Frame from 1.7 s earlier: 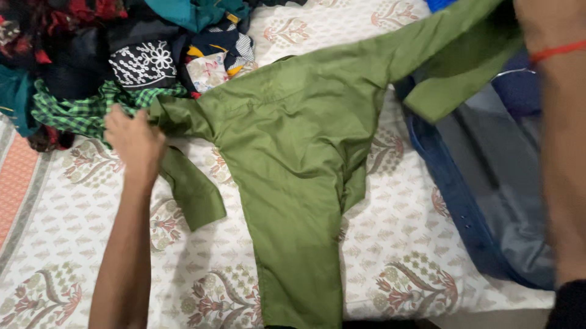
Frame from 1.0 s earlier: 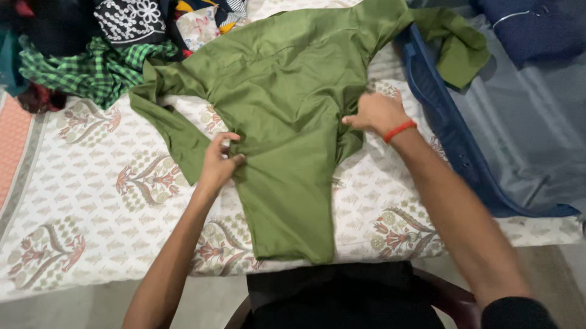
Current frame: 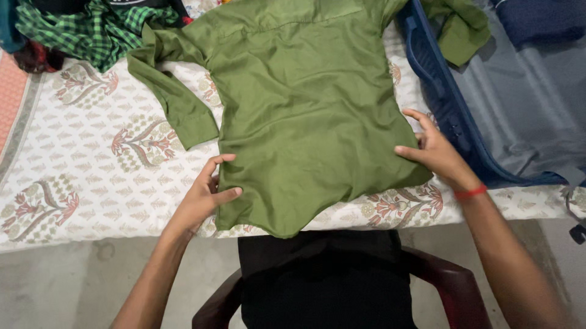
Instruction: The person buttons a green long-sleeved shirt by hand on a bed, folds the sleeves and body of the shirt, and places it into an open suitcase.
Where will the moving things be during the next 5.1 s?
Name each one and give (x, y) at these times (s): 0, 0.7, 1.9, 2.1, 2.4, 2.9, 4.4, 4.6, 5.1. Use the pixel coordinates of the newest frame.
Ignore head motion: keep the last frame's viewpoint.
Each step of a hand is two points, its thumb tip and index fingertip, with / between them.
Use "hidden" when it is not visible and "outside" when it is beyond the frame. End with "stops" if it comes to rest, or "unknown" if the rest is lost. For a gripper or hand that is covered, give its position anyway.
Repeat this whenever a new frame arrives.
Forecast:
green long-sleeved shirt: (307, 96) (310, 92) (310, 106) (310, 106) (309, 109) (308, 107) (301, 109) (298, 110) (299, 119)
left hand: (239, 190)/(232, 156) (214, 192)/(215, 179) (315, 241)/(330, 232) (318, 237)/(325, 229) (323, 242)/(331, 233) (317, 258)/(321, 250) (251, 103)/(229, 76) (247, 88)/(225, 68) (247, 41)/(231, 24)
right hand: (398, 151)/(401, 115) (422, 169)/(416, 149) (353, 236)/(341, 209) (362, 226)/(346, 211) (359, 224)/(352, 214) (357, 216)/(350, 207) (344, 86)/(353, 60) (328, 80)/(340, 58) (327, 31)/(339, 9)

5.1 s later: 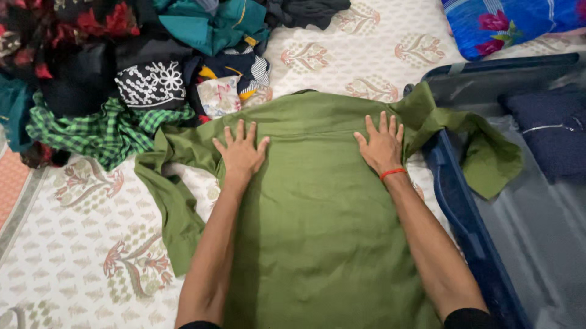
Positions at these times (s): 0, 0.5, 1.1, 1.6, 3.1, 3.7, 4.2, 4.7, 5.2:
green long-sleeved shirt: (319, 219) (312, 215) (328, 215) (327, 229) (335, 213) (333, 212) (339, 225) (348, 241) (349, 252)
left hand: (270, 139)/(254, 121) (246, 125)/(229, 106) (163, 193)/(154, 181) (241, 157)/(242, 147) (266, 123)/(269, 107) (252, 108)/(244, 93) (279, 283)/(267, 260) outside outside
right hand: (352, 134)/(364, 113) (330, 126)/(339, 104) (322, 137)/(330, 109) (264, 139)/(270, 130) (405, 147)/(397, 135) (386, 142)/(392, 128) (374, 130)/(396, 99) (300, 276)/(294, 240) outside/(300, 282)

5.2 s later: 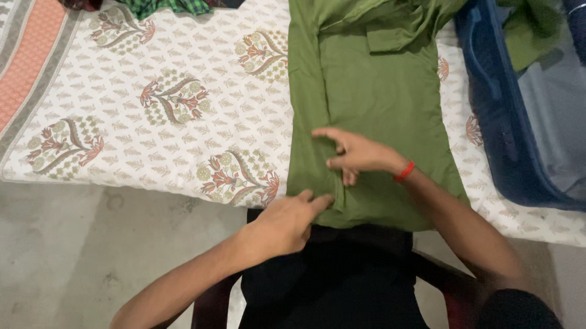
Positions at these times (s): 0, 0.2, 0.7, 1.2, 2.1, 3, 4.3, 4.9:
green long-sleeved shirt: (368, 80) (363, 85) (364, 74) (366, 76) (358, 93) (361, 91) (361, 75) (367, 66)
left hand: (303, 233)/(329, 197) (309, 240)/(314, 215) (298, 222)/(305, 208) (299, 222)/(307, 216) (309, 37)/(303, 12) (319, 17)/outside (303, 39)/(303, 24) (314, 86)/(318, 84)
right hand: (332, 160)/(317, 123) (331, 175)/(317, 145) (336, 187)/(321, 158) (340, 180)/(328, 165) (384, 25)/(382, 23) outside (368, 144)/(364, 130) (364, 168)/(359, 152)

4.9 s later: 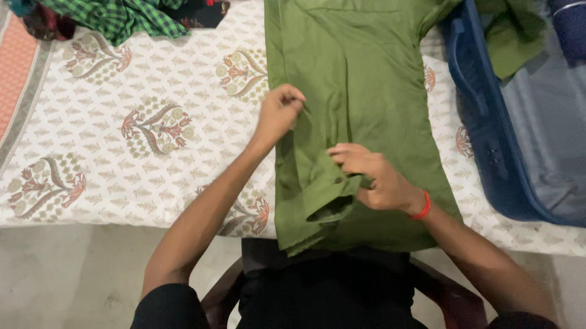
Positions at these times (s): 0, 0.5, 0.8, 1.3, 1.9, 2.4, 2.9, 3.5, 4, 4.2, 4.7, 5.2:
green long-sleeved shirt: (350, 90) (350, 103) (351, 101) (351, 100) (349, 106) (331, 101) (350, 106) (336, 105) (331, 108) (328, 109) (328, 104) (330, 100)
left hand: (299, 107)/(303, 105) (295, 169)/(293, 155) (304, 208)/(301, 195) (314, 223)/(305, 202) (499, 29)/(505, 16) outside unknown
right hand: (351, 196)/(344, 181) (363, 204)/(349, 202) (335, 236)/(316, 202) (383, 195)/(367, 158) (481, 142)/(484, 115) (450, 141)/(458, 113) (401, 100)/(428, 60) (376, 84)/(370, 43) (354, 96)/(345, 62) (353, 96)/(345, 64) (351, 101)/(346, 65) (393, 159)/(390, 120)

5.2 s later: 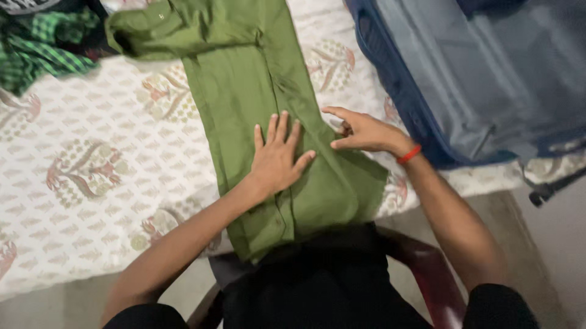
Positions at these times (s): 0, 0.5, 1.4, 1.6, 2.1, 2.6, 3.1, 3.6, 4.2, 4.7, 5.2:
green long-sleeved shirt: (258, 101) (263, 122) (261, 115) (262, 116) (259, 116) (256, 103) (261, 102) (257, 102) (256, 101) (267, 119) (257, 114)
left hand: (310, 152)/(292, 119) (332, 214)/(331, 183) (322, 216)/(330, 218) (320, 216)/(331, 218) (314, 248)/(325, 237) (265, 79)/(259, 61) (222, 44)/(214, 34) (213, 44)/(212, 35) (168, 35)/(149, 21) (148, 40)/(139, 31) (195, 36)/(188, 36)
right hand: (334, 147)/(324, 108) (368, 201)/(346, 161) (352, 244)/(342, 228) (362, 239)/(354, 228) (353, 248)/(343, 240) (287, 94)/(278, 64) (258, 4)/outside outside (241, 44)/(244, 16) (246, 78)/(247, 46) (293, 55)/(277, 60)

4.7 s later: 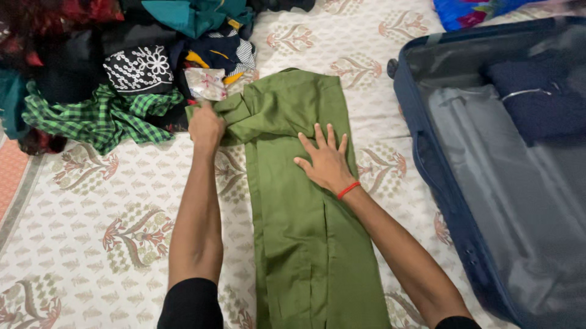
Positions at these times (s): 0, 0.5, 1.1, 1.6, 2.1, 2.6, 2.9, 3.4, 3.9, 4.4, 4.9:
green long-sleeved shirt: (309, 196) (313, 208) (314, 208) (310, 200) (309, 198) (309, 191) (306, 193) (305, 197) (307, 211) (308, 223) (307, 217)
left hand: (217, 117)/(211, 109) (277, 146)/(270, 145) (330, 268)/(334, 245) (335, 297)/(338, 275) (316, 218)/(316, 208) (315, 162)/(302, 134) (311, 162)/(292, 138) (308, 167)/(291, 141) (316, 287)/(316, 248) outside/(319, 318) outside
right hand: (297, 160)/(302, 133) (348, 152)/(330, 150) (358, 273)/(352, 225) (372, 301)/(360, 249) (353, 228)/(346, 201) (308, 125)/(309, 102) (304, 125)/(308, 102) (325, 151)/(327, 129) (332, 281)/(319, 244) outside outside

